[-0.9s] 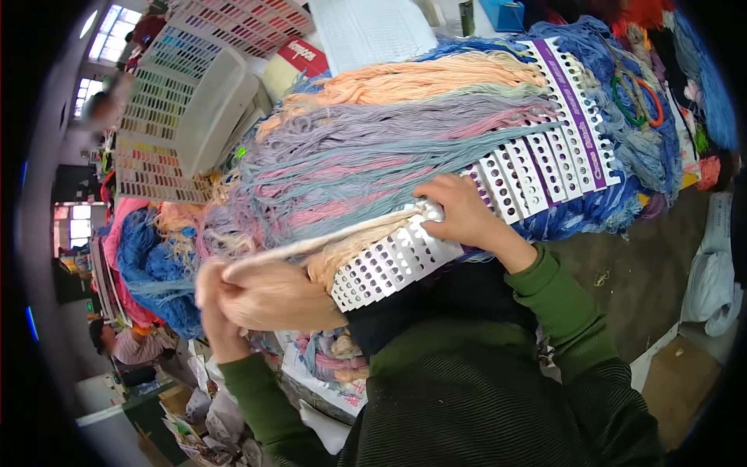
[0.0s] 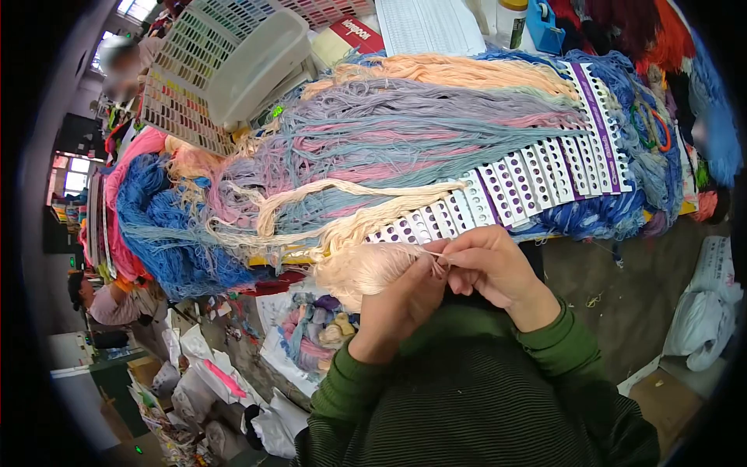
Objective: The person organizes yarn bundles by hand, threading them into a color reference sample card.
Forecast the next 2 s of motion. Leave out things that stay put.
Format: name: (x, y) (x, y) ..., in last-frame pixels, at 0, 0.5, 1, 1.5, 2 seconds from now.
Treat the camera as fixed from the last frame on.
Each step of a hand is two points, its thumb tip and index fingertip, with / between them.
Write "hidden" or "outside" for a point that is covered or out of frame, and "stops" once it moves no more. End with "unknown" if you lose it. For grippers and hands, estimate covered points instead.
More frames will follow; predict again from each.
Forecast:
large pale peach yarn bundle: (368, 270) (364, 273) (365, 276) (366, 278) (371, 285)
left hand: (420, 259)/(452, 242) (416, 261)/(446, 243) (414, 266)/(446, 249) (422, 270)/(446, 251) (394, 264)/(436, 249)
right hand: (457, 254)/(444, 258) (456, 266)/(447, 266) (448, 273)/(441, 274) (456, 274)/(447, 274) (465, 252)/(452, 261)

